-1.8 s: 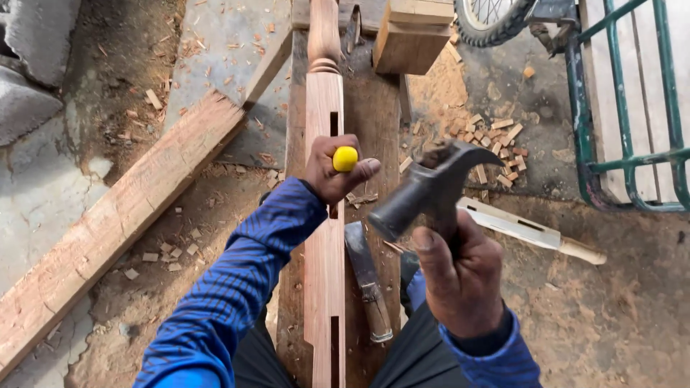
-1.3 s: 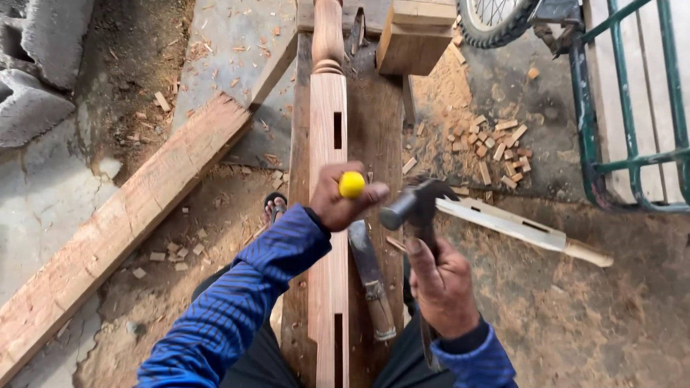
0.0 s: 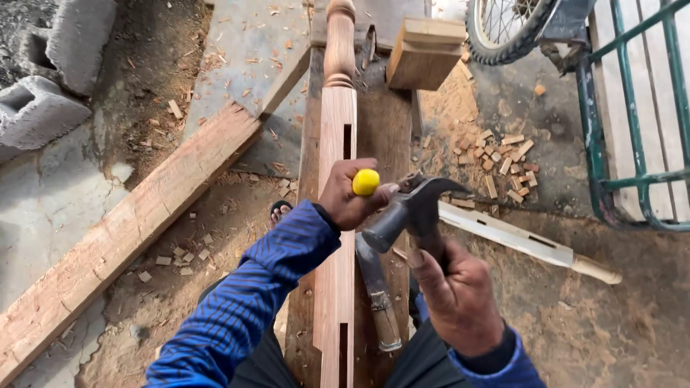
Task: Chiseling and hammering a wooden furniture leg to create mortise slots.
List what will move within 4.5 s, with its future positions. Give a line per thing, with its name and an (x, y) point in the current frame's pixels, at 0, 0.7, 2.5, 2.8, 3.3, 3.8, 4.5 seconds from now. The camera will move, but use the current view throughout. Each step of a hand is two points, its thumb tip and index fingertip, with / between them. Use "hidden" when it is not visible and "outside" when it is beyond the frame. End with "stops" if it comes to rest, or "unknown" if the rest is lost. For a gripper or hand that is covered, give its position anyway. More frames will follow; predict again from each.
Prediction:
claw hammer: (426, 237) (414, 237) hidden outside stops
yellow-handled chisel: (364, 183) (358, 216) (394, 365) (391, 259) (375, 241) (360, 223) (413, 233)
left hand: (393, 190)/(366, 192) (386, 221)/(366, 220) outside (370, 311)/(323, 261) (371, 278)/(327, 237) (376, 278)/(330, 235) (366, 271)/(326, 226)
right hand: (415, 253)/(413, 258) (399, 259)/(405, 263) (409, 375)/(383, 367) (397, 274)/(398, 285) (381, 224)/(392, 227) (348, 257)/(368, 254) (394, 241)/(385, 249)

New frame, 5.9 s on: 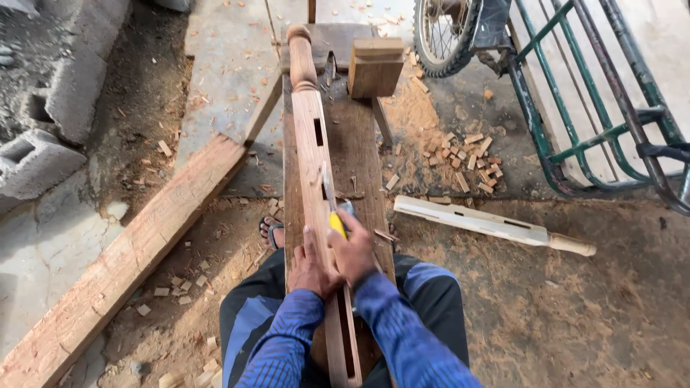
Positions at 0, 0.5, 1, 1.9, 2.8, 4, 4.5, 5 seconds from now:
yellow-handled chisel: (334, 216) (339, 233) (332, 222) (374, 266) (331, 249) (331, 245) (332, 249) (335, 254)
left hand: (343, 271)/(302, 228) (346, 277)/(299, 230) (343, 272)/(305, 232) (350, 280)/(302, 233) (336, 270)/(305, 240) (330, 270)/(304, 239) (335, 272)/(314, 242) (336, 271)/(306, 242)
right hand: (334, 234)/(341, 211) (340, 250)/(343, 227) (331, 232)/(335, 214) (372, 292)/(379, 260) (332, 260)/(334, 242) (330, 256)/(332, 240) (331, 257)/(328, 244) (335, 265)/(335, 248)

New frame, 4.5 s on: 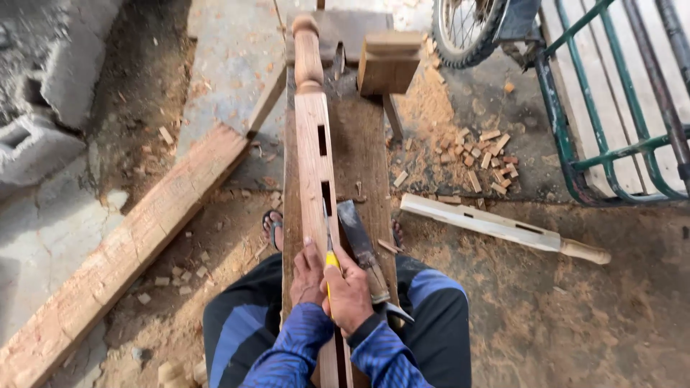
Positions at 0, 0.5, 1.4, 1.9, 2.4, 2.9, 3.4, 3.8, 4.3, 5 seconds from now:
yellow-handled chisel: (331, 254) (335, 260) (329, 247) (336, 249) (333, 250) (345, 245) (343, 203) (324, 139) (324, 155) (438, 291)
left hand: (335, 274)/(313, 243) (336, 273)/(305, 242) (335, 276)/(303, 240) (337, 285)/(310, 242) (338, 279)/(309, 240) (351, 285)/(304, 241) (347, 286)/(304, 239) (347, 282)/(304, 235) (349, 285)/(305, 244) (329, 351)/(305, 325)
right hand: (329, 265)/(328, 248) (334, 272)/(335, 252) (328, 254)/(331, 236) (334, 241)/(328, 250) (341, 241)/(328, 253) (354, 275)/(352, 249) (332, 202)/(342, 196) (309, 90)/(320, 107) (328, 98)/(328, 122) (506, 315)/(457, 318)

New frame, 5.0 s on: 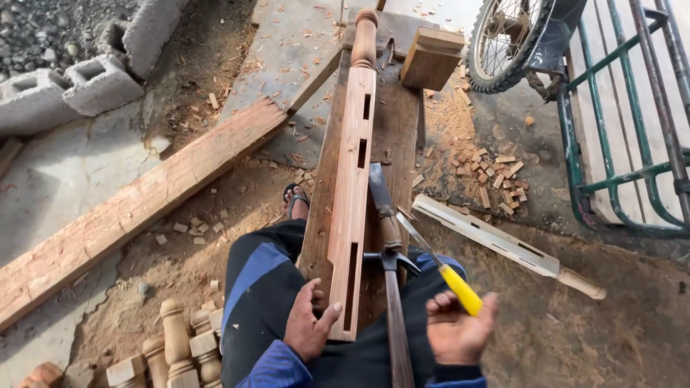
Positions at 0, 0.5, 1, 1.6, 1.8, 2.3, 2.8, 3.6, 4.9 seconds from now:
claw hammer: (395, 313) (395, 313) (395, 313) (403, 335) (432, 342) (459, 356) (456, 355) (456, 355) (427, 339)
yellow-handled chisel: (444, 269) (394, 265) (405, 340) (353, 250) (369, 247) (376, 251) (376, 252) (377, 251) (378, 303)
left hand: (336, 304)/(317, 282) (336, 317)/(324, 295) (419, 361)/(438, 324) (389, 255)/(373, 256) (404, 254)/(386, 258) (410, 257)/(392, 262) (412, 260)/(392, 264) (412, 260)/(391, 263) (393, 320)/(392, 309)
right hand: (502, 299)/(458, 295) (409, 290)/(407, 279) (447, 351)/(449, 302) (395, 347)/(396, 349) (416, 375)/(418, 367) outside/(445, 378) outside/(442, 377) outside/(443, 376) (422, 359)/(435, 346)

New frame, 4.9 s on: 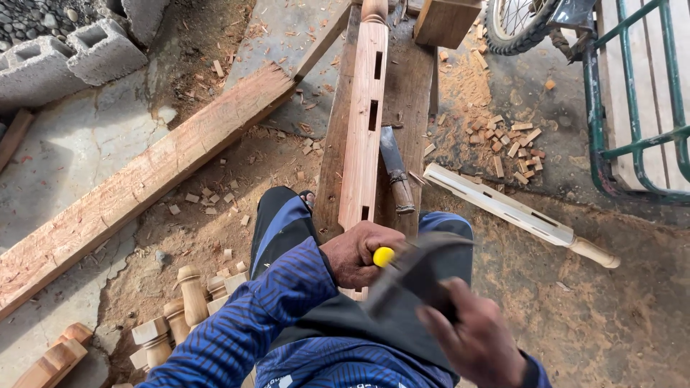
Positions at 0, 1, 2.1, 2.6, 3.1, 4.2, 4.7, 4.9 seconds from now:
claw hammer: (431, 291) (419, 276) (483, 315) (481, 308) (475, 304) (473, 263) (420, 167) (436, 152)
yellow-handled chisel: (382, 258) (370, 254) (381, 249) (436, 206) (394, 150) (400, 163) (390, 161) (397, 161)
left hand: (397, 274)/(395, 263) (389, 274)/(394, 260) (391, 302)/(388, 297) (445, 236)/(458, 203) (430, 159)/(406, 158) (430, 174)/(407, 168) (419, 177)/(415, 163) (421, 170)/(417, 156)
right hand: (427, 311)/(440, 299) (413, 302)/(435, 303) (472, 332)/(462, 335) (468, 326)/(459, 326) (470, 322)/(461, 321) (477, 278)/(467, 275) (422, 203)/(433, 218) (442, 184)/(444, 193)

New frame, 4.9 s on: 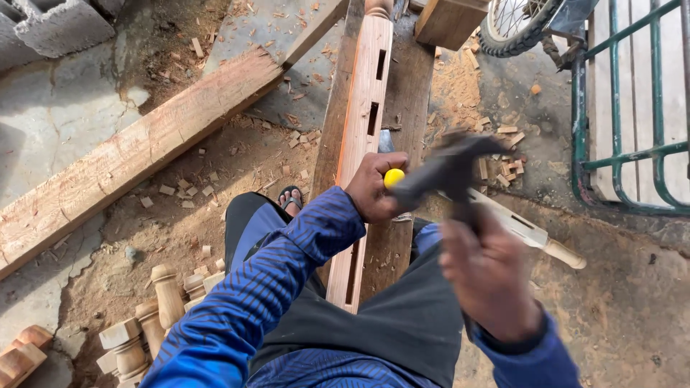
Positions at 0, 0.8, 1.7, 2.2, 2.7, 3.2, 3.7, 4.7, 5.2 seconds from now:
claw hammer: (458, 199) (416, 202) (443, 186) (459, 249) (478, 318) (460, 313) (442, 300) (437, 299) (442, 304)
yellow-handled chisel: (394, 179) hidden hidden (379, 202) (401, 248) (352, 237) (372, 255) stops
wide wooden-handled chisel: (387, 145) (387, 145) (387, 145) (387, 145) (387, 145) (387, 145) (465, 179) (437, 203) (411, 203)
left hand: (421, 195)/(418, 179) (409, 196)/(402, 183) (405, 187)/(404, 170) (406, 219)/(388, 211) (409, 321)/(416, 301) (366, 286)/(381, 279) (411, 212)/(412, 207) (436, 192)/(423, 179) (424, 189)/(416, 175)
right hand: (450, 220)/(448, 225) (423, 215)/(437, 217) (419, 214)/(429, 211) (448, 255)/(441, 260) (470, 320)/(460, 318) (455, 324)/(444, 324) (443, 309)/(433, 316) (437, 301)/(430, 318) (440, 302)/(434, 319)

